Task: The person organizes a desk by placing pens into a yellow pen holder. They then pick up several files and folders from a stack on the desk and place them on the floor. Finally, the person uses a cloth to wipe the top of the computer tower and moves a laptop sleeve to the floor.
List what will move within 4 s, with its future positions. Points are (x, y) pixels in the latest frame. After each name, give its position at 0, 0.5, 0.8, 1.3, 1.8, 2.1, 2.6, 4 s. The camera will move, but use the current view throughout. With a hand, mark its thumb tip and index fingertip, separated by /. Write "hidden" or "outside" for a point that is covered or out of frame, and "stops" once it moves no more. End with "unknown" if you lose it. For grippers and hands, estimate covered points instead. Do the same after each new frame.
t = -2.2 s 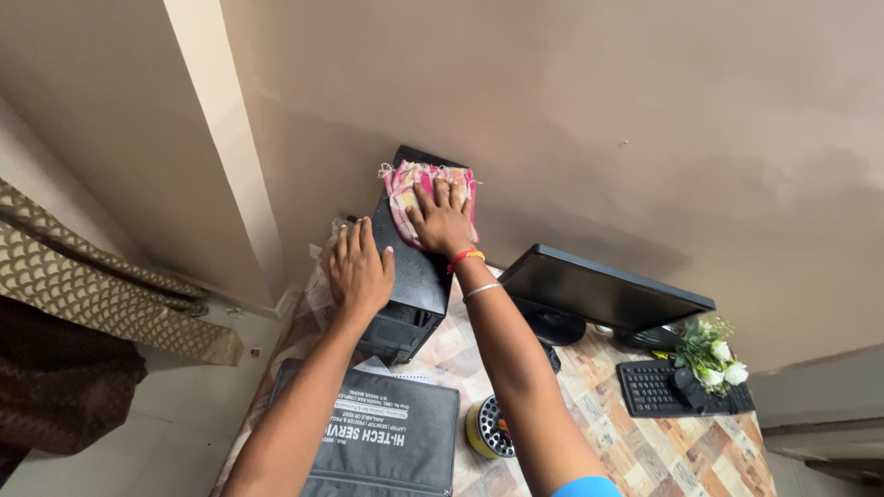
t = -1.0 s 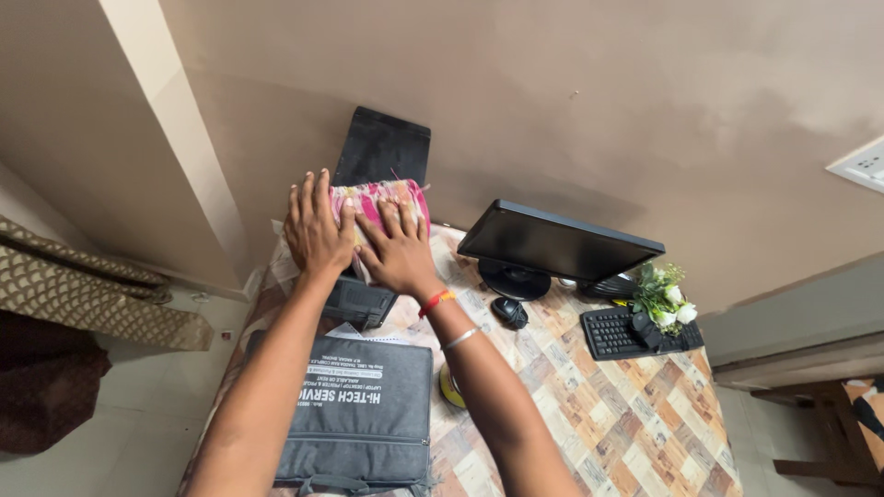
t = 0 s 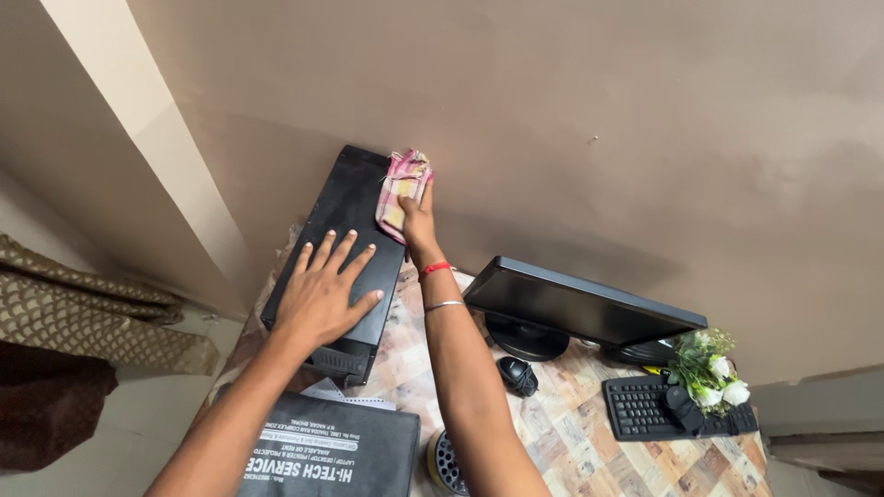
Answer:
pink checkered cloth: (402, 193) (395, 230) (385, 269) (369, 276) (369, 217) (374, 186) (378, 178) (393, 186)
left hand: (379, 294)/(370, 244) (373, 286)/(366, 244) (365, 279)/(362, 244) (301, 265)/(298, 243) (309, 272)/(292, 246) (309, 263)/(304, 246) (285, 258)/(288, 241) (335, 282)/(332, 240)
right hand: (404, 198)/(427, 176) (398, 243)/(413, 218) (384, 287)/(402, 258) (363, 292)/(384, 251) (334, 227)/(348, 191) (336, 188)/(348, 155) (334, 179)/(350, 149) (375, 196)/(392, 168)

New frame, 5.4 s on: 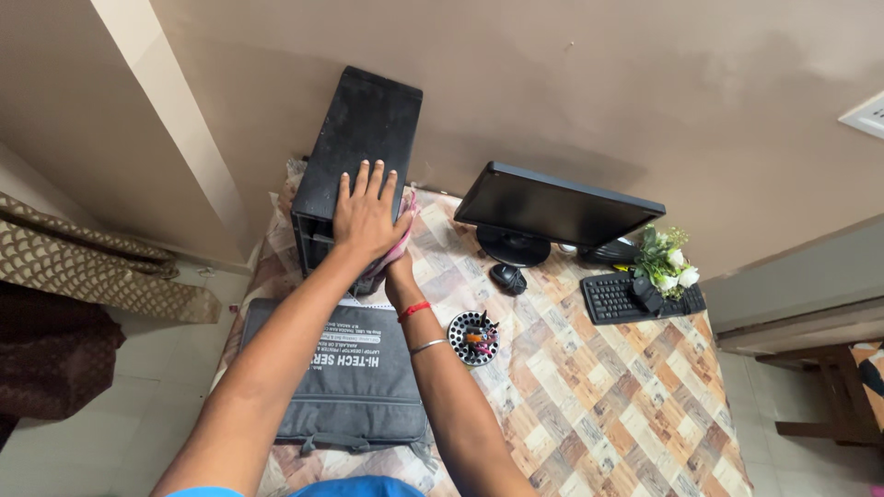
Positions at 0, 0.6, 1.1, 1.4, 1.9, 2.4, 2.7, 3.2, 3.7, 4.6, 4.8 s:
pink checkered cloth: (399, 235) (393, 288) (425, 303) (416, 301) (413, 294) stops
gray printed laptop sleeve: (331, 370) (331, 370) (331, 370) (331, 370) (331, 375) (335, 373) (335, 372) (330, 373) (279, 391) outside outside
left hand: (412, 214)/(390, 169) (401, 228)/(393, 188) (363, 301)/(353, 260) (325, 342)/(309, 307) (289, 367)/(267, 339) (265, 368)/(229, 362) (264, 372)/(234, 364) (250, 385)/(223, 382) (186, 419)/(181, 435) outside outside
right hand: (393, 230)/(381, 227) (416, 275)/(401, 270) (426, 297)/(432, 290) (435, 302)/(440, 294) (418, 355)/(430, 340) (415, 370)/(430, 357) (411, 365)/(412, 358) (411, 347)/(412, 339) (371, 344)/(371, 335) (113, 431)/(95, 425) (105, 396)/(57, 428)

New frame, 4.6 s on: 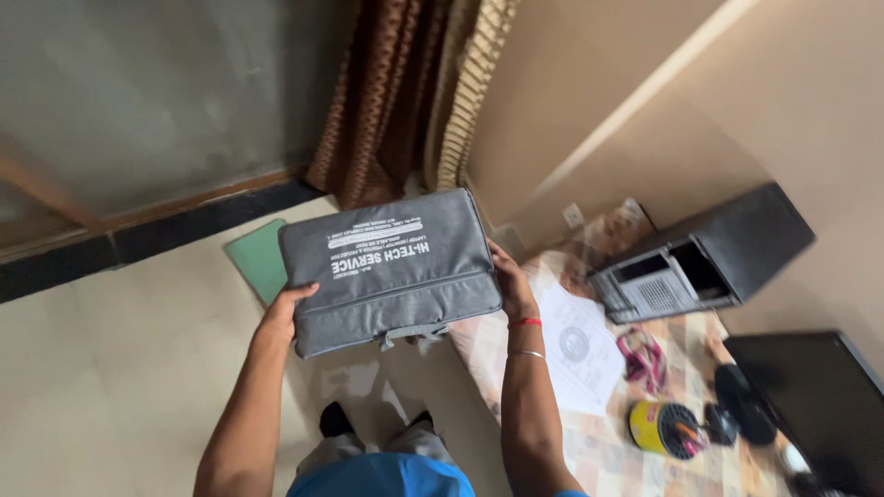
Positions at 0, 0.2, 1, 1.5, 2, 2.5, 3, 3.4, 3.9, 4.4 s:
gray printed laptop sleeve: (391, 272) (372, 256) (345, 215) (318, 212) (311, 232) (304, 236) (292, 239) (290, 243) stops
left hand: (317, 286)/(317, 275) (304, 300)/(300, 282) (302, 297)/(307, 282) (318, 254)/(260, 247) (305, 267)/(264, 256) (297, 264)/(263, 253) (290, 276)/(261, 264) (281, 285)/(256, 274) (276, 253)/(242, 246) (331, 210)/(304, 193)
right hand: (497, 256)/(485, 245) (504, 236)/(466, 228) (396, 254)/(388, 234) (365, 229)/(362, 222) (346, 242)/(347, 237) (332, 241)/(334, 236) (329, 249)/(333, 235) (332, 252)/(337, 236) (329, 230)/(329, 220) (388, 201)/(385, 192)

